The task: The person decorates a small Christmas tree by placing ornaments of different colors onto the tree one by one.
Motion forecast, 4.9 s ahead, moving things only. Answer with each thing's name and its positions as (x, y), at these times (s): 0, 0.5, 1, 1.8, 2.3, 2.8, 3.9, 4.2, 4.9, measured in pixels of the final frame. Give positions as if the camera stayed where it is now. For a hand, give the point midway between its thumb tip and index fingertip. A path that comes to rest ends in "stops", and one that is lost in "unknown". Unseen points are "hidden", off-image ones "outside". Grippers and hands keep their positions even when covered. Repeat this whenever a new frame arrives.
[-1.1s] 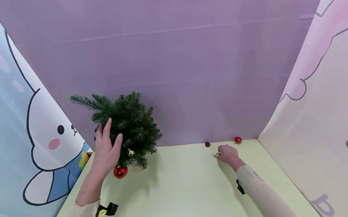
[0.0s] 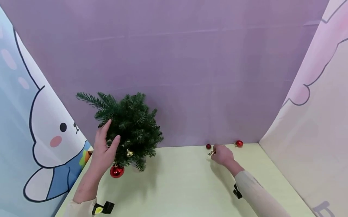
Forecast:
shiny gold ball ornament: (212, 153) (205, 154) (192, 153) (179, 155) (173, 157) (167, 156) (156, 156) (160, 159) (159, 161)
left hand: (114, 129) (114, 130) (116, 131) (113, 131) (107, 130) (105, 130) (126, 145) (127, 145) (148, 164)
right hand: (213, 155) (205, 156) (191, 156) (178, 158) (171, 161) (165, 159) (154, 160) (157, 162) (156, 165)

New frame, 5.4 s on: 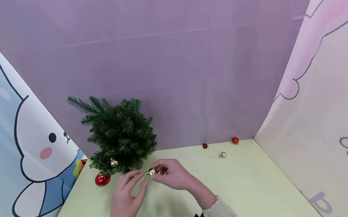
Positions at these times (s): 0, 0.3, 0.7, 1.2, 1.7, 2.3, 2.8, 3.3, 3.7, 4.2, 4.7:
shiny gold ball ornament: (152, 172) (152, 174) (152, 176) (154, 178) (152, 177) (152, 173) (147, 182) (142, 185) (143, 181) (143, 178) (141, 173)
left hand: (146, 179) (147, 179) (147, 182) (146, 182) (148, 181) (147, 176) (146, 177) (142, 178) (141, 174) (138, 174) (136, 171)
right hand: (149, 175) (149, 177) (149, 179) (152, 181) (149, 181) (148, 178) (142, 176) (139, 177) (140, 175) (140, 172) (139, 166)

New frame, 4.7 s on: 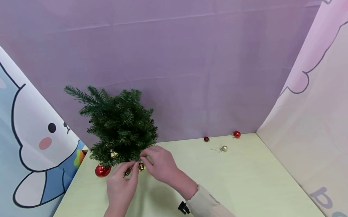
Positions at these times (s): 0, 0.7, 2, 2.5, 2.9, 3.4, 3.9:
left hand: (136, 165) (134, 159) (137, 164) (124, 162) (108, 136) (107, 125) (108, 124)
right hand: (139, 159) (138, 156) (140, 158) (142, 159) (153, 162) (185, 158) (212, 139)

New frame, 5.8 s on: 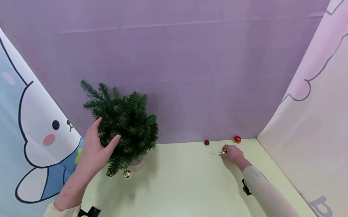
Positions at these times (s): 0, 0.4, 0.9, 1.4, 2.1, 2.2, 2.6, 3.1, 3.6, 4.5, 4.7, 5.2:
matte gold ball ornament: (224, 151) (219, 147) (209, 146) (194, 147) (176, 152) (174, 151) (166, 147) (158, 138) (151, 135) (142, 130) (142, 127) (138, 126)
left hand: (108, 127) (107, 126) (103, 127) (105, 129) (103, 131) (103, 131) (103, 131) (104, 131) (102, 124) (109, 122) (108, 120) (121, 130)
right hand: (222, 155) (216, 150) (205, 149) (192, 150) (173, 156) (172, 155) (163, 151) (154, 142) (148, 138) (139, 132) (138, 129) (133, 129)

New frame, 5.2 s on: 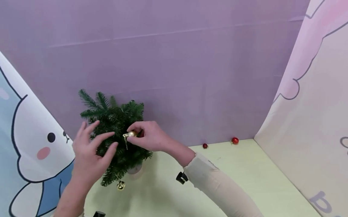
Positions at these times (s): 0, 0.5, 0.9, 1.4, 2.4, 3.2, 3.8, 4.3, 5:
matte gold ball ornament: (132, 134) (131, 137) (136, 139) (123, 157) (128, 158) (129, 150) (131, 152) stops
left hand: (113, 139) (123, 145) (118, 144) (121, 143) (124, 144) (120, 142) (122, 144) (116, 142) (111, 124)
right hand: (126, 137) (125, 139) (130, 141) (127, 146) (126, 145) (127, 139) (129, 142) (133, 146) (185, 143)

